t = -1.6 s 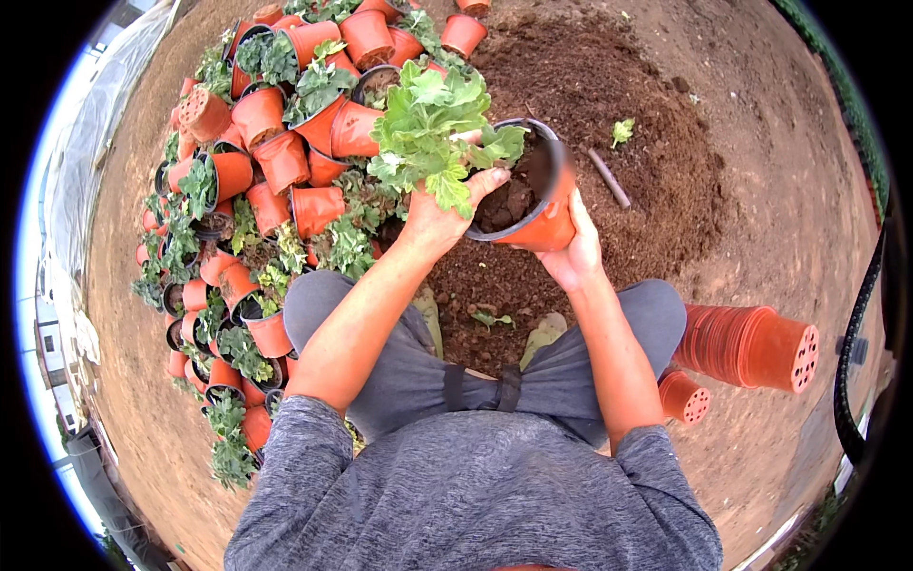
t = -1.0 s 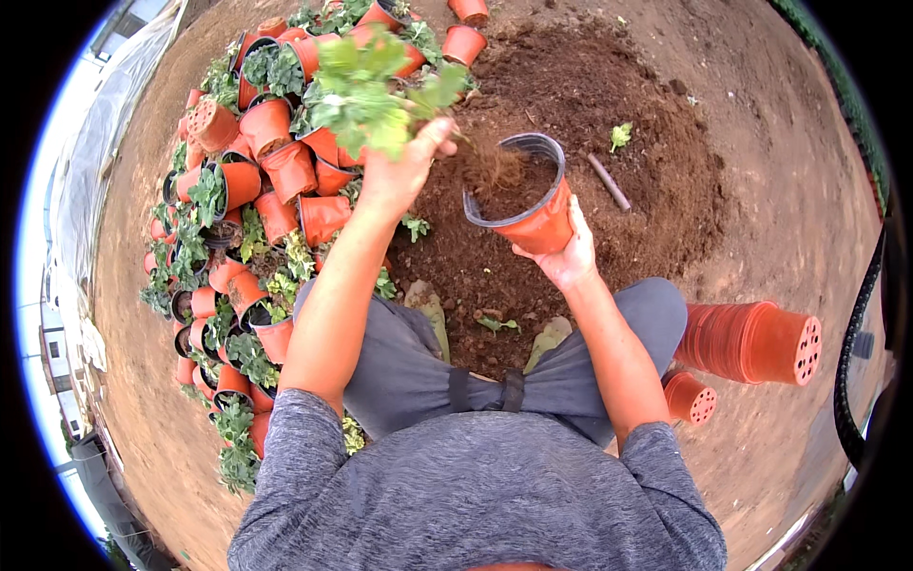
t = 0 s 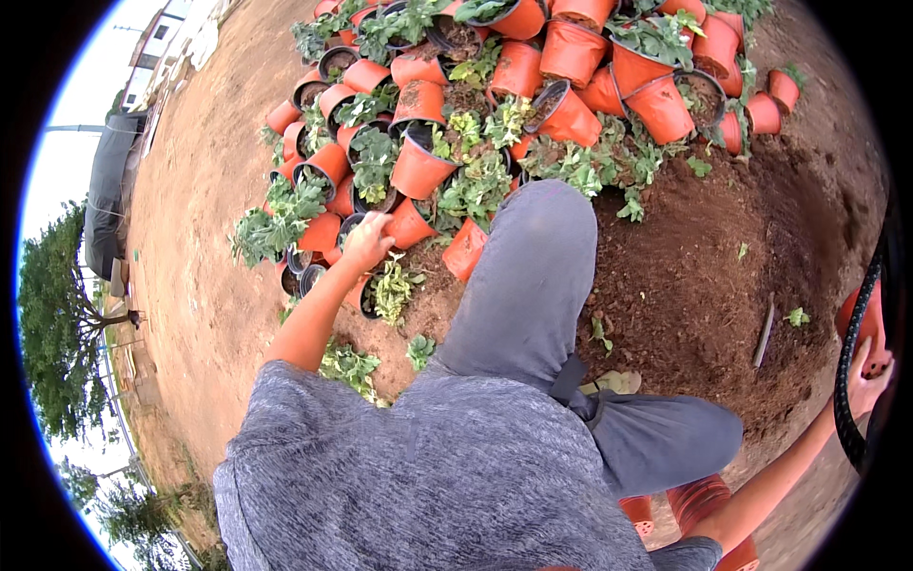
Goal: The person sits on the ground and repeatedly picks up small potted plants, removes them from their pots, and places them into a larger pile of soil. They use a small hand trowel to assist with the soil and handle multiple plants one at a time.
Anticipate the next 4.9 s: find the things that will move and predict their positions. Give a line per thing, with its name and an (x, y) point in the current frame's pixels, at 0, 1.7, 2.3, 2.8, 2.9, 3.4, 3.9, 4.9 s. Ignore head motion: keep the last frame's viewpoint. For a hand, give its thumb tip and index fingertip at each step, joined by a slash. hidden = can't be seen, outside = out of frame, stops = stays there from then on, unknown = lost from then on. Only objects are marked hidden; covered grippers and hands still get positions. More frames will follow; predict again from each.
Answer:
orange plastic pot: (421, 167) (737, 257) (734, 324) (740, 324) (736, 335) (721, 320) (715, 305) (853, 329)
yellow-green leafy plant: (459, 137) (789, 243) (790, 311) (796, 281) (786, 305) (762, 270) (753, 236) (330, 350)
left hand: (391, 241)/(390, 222) (702, 230)/(712, 222) (720, 355)/(731, 281) (736, 335)/(744, 275) (728, 352)/(744, 288) (720, 304)/(736, 276) (724, 266)/(732, 260) (349, 322)/(349, 307)

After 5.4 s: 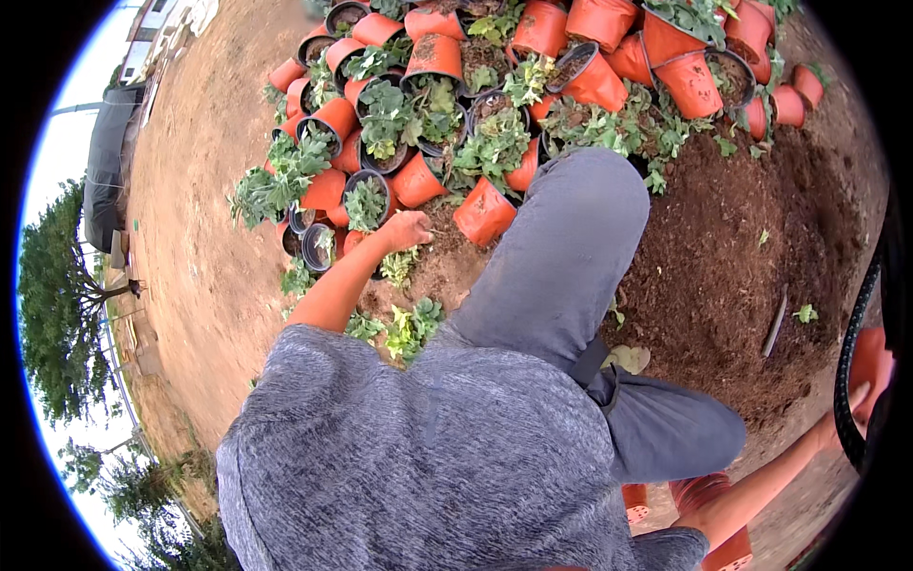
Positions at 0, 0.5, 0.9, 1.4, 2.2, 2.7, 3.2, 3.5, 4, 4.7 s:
orange plastic pot: (867, 364) (782, 398) (740, 461) (701, 489) (625, 423) (630, 528) (638, 505) stops
dented orange plastic pot: (484, 213) (495, 203) (453, 237) (567, 55) (717, 144) (771, 197) (763, 210) (775, 261) (783, 443) (810, 402)
green long-stemmed plant: (492, 147) (497, 142) (467, 172) outside outside (802, 64) (797, 64) (832, 138) (835, 261) (843, 289)
left hand: (431, 239)/(427, 229) (492, 238)/(464, 189) (441, 275)/(430, 216) (465, 69)/(483, 20) unknown
right hand: (847, 368)/(868, 379) (791, 411)/(803, 422) (732, 465)/(732, 498) (680, 495)/(700, 530) (624, 437)/(629, 452) (612, 537)/(616, 545) (617, 529)/(621, 530) (676, 498)/(684, 499) (731, 378)/(786, 335) (780, 371)/(786, 310)

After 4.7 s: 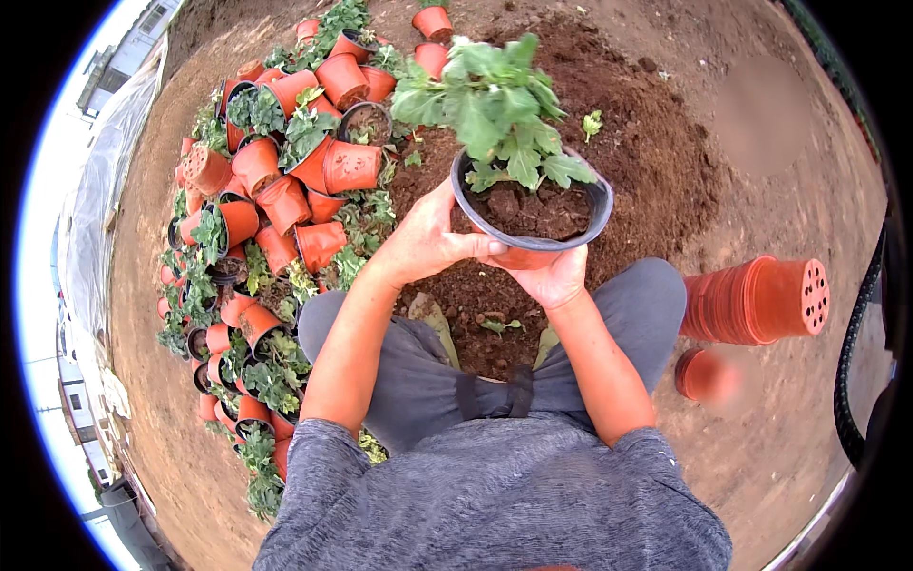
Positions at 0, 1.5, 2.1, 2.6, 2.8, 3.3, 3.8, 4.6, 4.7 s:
dented orange plastic pot: (532, 204) (501, 214) (492, 206) (500, 198) (503, 186) (474, 195) (570, 109) (657, 242) (669, 270)
green long-stemmed plant: (492, 107) (444, 164) (426, 141) (337, 82) (415, 78) (442, 90) (385, 90) (426, 119) (434, 121)
left hand: (496, 238)/(483, 172) (484, 205)/(471, 203) (474, 189)/(472, 192) (378, 110)/(383, 112) (406, 129)/(404, 132) (415, 130)/(416, 131) (382, 140)/(384, 146) (393, 158)/(392, 163) (390, 159)/(389, 165)
right hand: (584, 198)/(522, 175) (550, 205)/(529, 198) (547, 200)/(544, 181) (574, 197)/(545, 188) (585, 186)/(555, 175) (571, 188)/(540, 181) (660, 115)/(632, 108) (650, 275)/(686, 250) (645, 296)/(679, 272)

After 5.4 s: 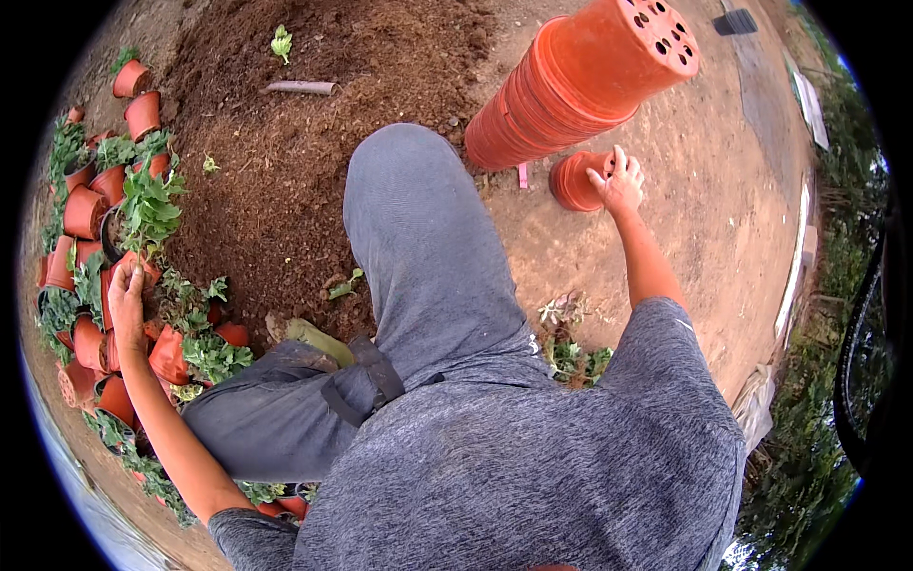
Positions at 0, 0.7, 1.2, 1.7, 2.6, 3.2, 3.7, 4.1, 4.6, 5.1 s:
green long-stemmed plant: (150, 210) (91, 275) hidden hidden hidden hidden hidden hidden hidden hidden
orange plastic pot: (118, 401) (118, 401) (118, 401) (118, 401) (132, 382) (186, 165) (168, 172) (156, 189) (197, 125) (199, 165)
grey-green broad-leaved plant: (114, 433) (114, 433) (114, 433) (114, 433) (92, 397) (120, 157) (99, 173) (84, 202) (127, 167) (116, 240)
left hand: (136, 266)/(141, 273) (118, 346)/(124, 347) (477, 542)/(476, 543) (163, 403)/(155, 406) (120, 408)/(120, 406) (163, 203)/(148, 179) (133, 206)/(137, 183) (141, 217)/(130, 193) (123, 248)/(110, 218) (123, 234)/(120, 204)
right hand: (589, 174)/(616, 148) (561, 195)/(567, 177) (506, 172)/(495, 175) (178, 197)/(149, 181) (167, 422)/(148, 389) (193, 155)/(197, 135) (186, 157)/(185, 155) (162, 173)/(166, 147) (206, 79)/(183, 108) (189, 130)/(190, 139)

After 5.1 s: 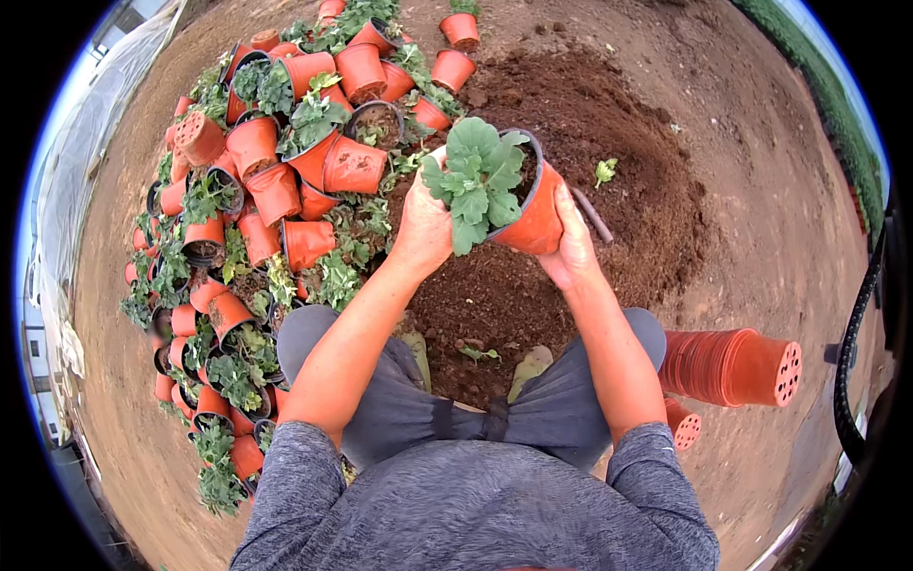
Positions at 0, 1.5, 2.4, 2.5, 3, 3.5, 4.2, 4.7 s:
orange plastic pot: (528, 200) (642, 187) (752, 369) (754, 365) (767, 370) stops
grey-green broad-leaved plant: (475, 178) (456, 121) (458, 156) (456, 157) (490, 142) (468, 130) (573, 145) (629, 149)
left hand: (466, 175)/(475, 150) (461, 138)/(458, 119) (459, 172)/(455, 159) (459, 175)/(455, 162) (504, 153)/(502, 135) (517, 186)/(508, 151) (519, 208)/(526, 152) (506, 161)/(506, 142)
right hand: (563, 185)/(535, 174) (654, 179)/(682, 146) (762, 355)/(796, 329) (765, 354)/(801, 329) (540, 203)/(552, 172) (534, 188)/(538, 165) (555, 162)/(556, 148) (592, 138)/(593, 129)

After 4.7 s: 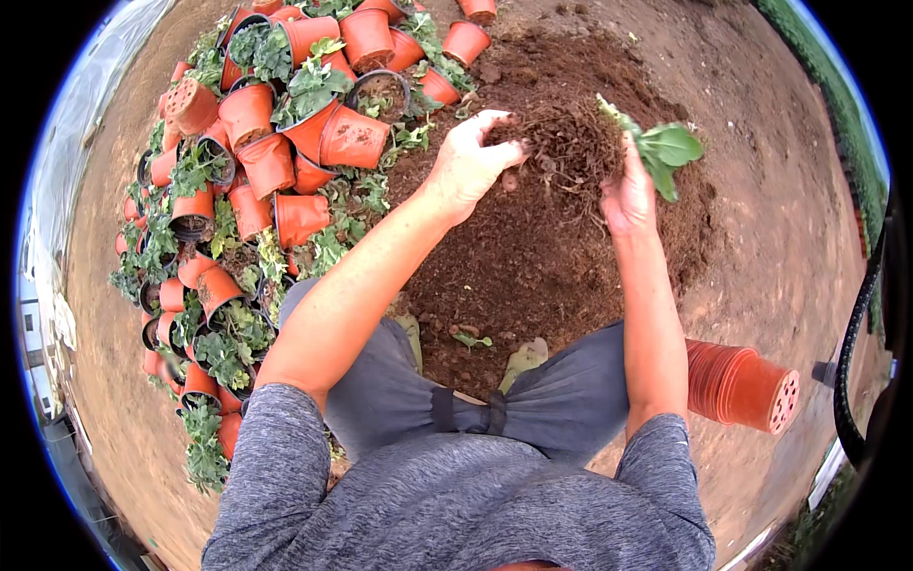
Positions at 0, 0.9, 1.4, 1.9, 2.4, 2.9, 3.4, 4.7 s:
grey-green broad-leaved plant: (656, 150) (683, 144) (650, 298) hidden hidden hidden hidden hidden
orange plastic pot: (310, 133) (310, 133) (310, 133) (321, 136) (469, 142) (540, 207) (532, 185) (553, 219)
grey-green broad-leaved plant: (311, 91) (311, 91) (311, 91) (313, 93) (520, 29) (581, 142) (547, 112) (489, 208)
left hand: (523, 146)/(523, 126) (517, 201)/(512, 180) (373, 147)/(365, 126) (316, 139)/(307, 132) (415, 97)/(400, 73) (545, 213)/(524, 168) (539, 207)/(515, 174) (492, 205)/(497, 139)
right hand: (616, 131)/(616, 120) (651, 129)/(647, 124) (629, 329)/(629, 318) (576, 433)/(575, 428) (599, 205)/(583, 151) (560, 205)/(552, 176) (553, 207)/(544, 185) (582, 196)/(547, 175)

